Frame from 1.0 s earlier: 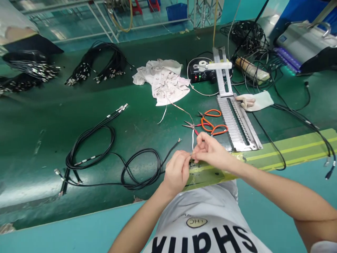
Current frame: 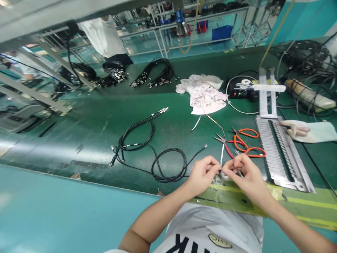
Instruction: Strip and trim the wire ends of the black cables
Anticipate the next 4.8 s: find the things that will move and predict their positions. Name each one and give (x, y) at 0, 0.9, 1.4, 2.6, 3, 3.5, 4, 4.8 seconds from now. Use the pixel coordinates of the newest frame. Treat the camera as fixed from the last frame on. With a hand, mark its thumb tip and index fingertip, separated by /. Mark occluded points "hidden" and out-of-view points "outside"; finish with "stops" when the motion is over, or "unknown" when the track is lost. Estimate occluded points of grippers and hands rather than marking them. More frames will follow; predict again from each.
black coiled cable bundle: (167, 166) (172, 166) (176, 165) (178, 164) (177, 164) (177, 165) (177, 164) (161, 164)
left hand: (222, 167)/(220, 171) (220, 161)/(216, 165) (221, 168)/(221, 170) (221, 163)/(218, 168) (219, 164)/(218, 167) (219, 166)/(219, 168) (220, 162)/(216, 166) (185, 157)/(186, 151)
right hand: (226, 170)/(237, 169) (224, 172)/(232, 171) (225, 169)/(236, 166) (228, 171)/(229, 176) (224, 169)/(236, 167) (225, 167)/(234, 171) (228, 171)/(227, 176) (238, 163)/(247, 163)

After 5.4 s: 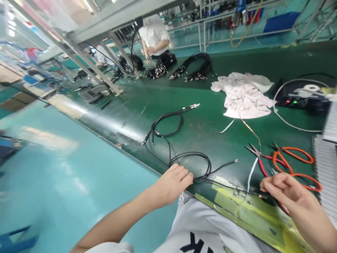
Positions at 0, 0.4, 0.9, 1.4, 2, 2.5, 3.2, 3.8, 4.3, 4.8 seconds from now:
black coiled cable bundle: (187, 166) (120, 106) (142, 114) stops
black coiled cable bundle with white labels: (167, 124) (167, 124) (168, 124) (196, 133) (206, 143) (226, 159) (225, 163) (223, 161) stops
left hand: (188, 179)/(188, 181) (122, 127)/(115, 124) (165, 121)/(162, 117) (179, 147)/(181, 146) (212, 160)/(212, 159) (238, 186)/(230, 184) (244, 187)/(248, 175) (249, 186)/(252, 186) (248, 187)/(250, 191) (249, 188)/(250, 191)

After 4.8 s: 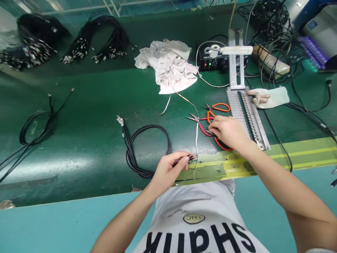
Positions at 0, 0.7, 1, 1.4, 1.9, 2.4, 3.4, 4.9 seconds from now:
black coiled cable bundle with white labels: (147, 151) (146, 150) (149, 150) (149, 151) (149, 151) (150, 152) (145, 155) (136, 156)
red-handled needle-nose pliers: (202, 122) (202, 122) (202, 122) (202, 122) (202, 122) (202, 122) (202, 122) (217, 156)
left hand: (188, 158)/(192, 158) (189, 157)/(187, 158) (191, 160)/(189, 161) (187, 158)/(191, 162) (189, 159)/(189, 163) (187, 158)/(191, 158) (185, 159)/(191, 157) (185, 164)/(191, 162)
right hand: (211, 127)/(212, 131) (206, 170)/(204, 166) (194, 162)/(192, 158) (198, 158)/(191, 152) (194, 156)/(194, 159) (219, 119)/(219, 114) (206, 129)/(204, 116) (212, 161)/(208, 163)

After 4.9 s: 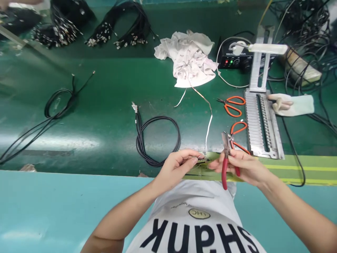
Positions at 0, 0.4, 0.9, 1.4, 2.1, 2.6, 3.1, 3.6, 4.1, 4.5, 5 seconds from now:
black coiled cable bundle with white labels: (157, 141) (158, 141) (161, 140) (165, 142) (162, 141) (162, 141) (161, 142) (162, 144) stops
red-handled needle-nose pliers: (228, 156) (227, 162) (230, 169) (231, 170) (224, 164) (225, 167) (223, 187) (224, 193) (224, 193) (224, 193) (224, 190)
left hand: (199, 158)/(203, 157) (199, 157)/(202, 160) (200, 154)/(202, 157) (200, 155)/(200, 157) (201, 162)/(204, 165) (201, 164)/(202, 168) (199, 182)/(201, 187) (197, 188)/(197, 194) (197, 188)/(197, 194) (197, 188)/(197, 193) (195, 186)/(196, 191)
right hand: (226, 159)/(220, 161) (228, 160)/(219, 162) (229, 171)/(212, 162) (224, 185)/(211, 171) (229, 167)/(217, 158) (231, 169)/(221, 162) (229, 195)/(231, 200) (233, 202)/(237, 211) (234, 202)/(235, 210) (233, 200)/(234, 210) (234, 198)/(232, 207)

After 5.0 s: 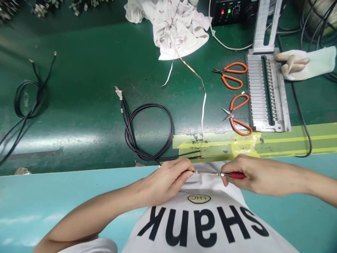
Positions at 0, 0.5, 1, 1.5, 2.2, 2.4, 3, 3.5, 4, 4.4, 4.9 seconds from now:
black coiled cable bundle with white labels: (148, 132) (147, 133) (147, 133) (147, 132) (146, 132) (146, 132) (141, 127) (141, 127) (144, 121) (145, 123) (147, 123)
red-handled needle-nose pliers: (223, 174) (224, 167) (219, 169) (220, 173) (219, 172) (219, 171) (222, 102) (190, 97) (192, 94) stops
left hand: (190, 173)/(192, 177) (192, 171)/(195, 174) (191, 171)/(193, 176) (189, 174)/(192, 180) (185, 173)/(190, 174) (181, 173)/(184, 177) (187, 138)/(192, 146) (187, 136)/(191, 139) (196, 134)/(192, 140) (193, 133)/(194, 140) (191, 132)/(194, 140)
right hand: (234, 180)/(232, 189) (233, 168)/(226, 168) (226, 169)/(220, 169) (226, 172)/(224, 177) (227, 172)/(227, 179) (230, 171)/(228, 178) (222, 113)/(223, 105) (190, 106)/(186, 92) (193, 132)/(189, 129) (195, 130)/(191, 131) (195, 131)/(191, 128)

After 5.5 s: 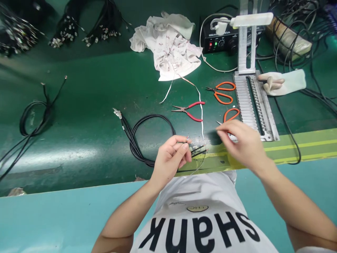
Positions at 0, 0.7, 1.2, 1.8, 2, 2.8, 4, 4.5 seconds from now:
left hand: (188, 144)/(190, 142) (192, 150)/(190, 152) (193, 149)/(189, 152) (191, 149)/(189, 154) (192, 149)/(190, 154) (187, 146)/(189, 150) (191, 149)/(194, 140) (193, 145)/(197, 149)
right hand: (221, 135)/(216, 132) (192, 148)/(191, 148) (193, 148)/(190, 147) (193, 147)/(190, 148) (193, 147)/(191, 149) (191, 146)/(190, 145) (242, 175)/(231, 182) (217, 163)/(214, 161)

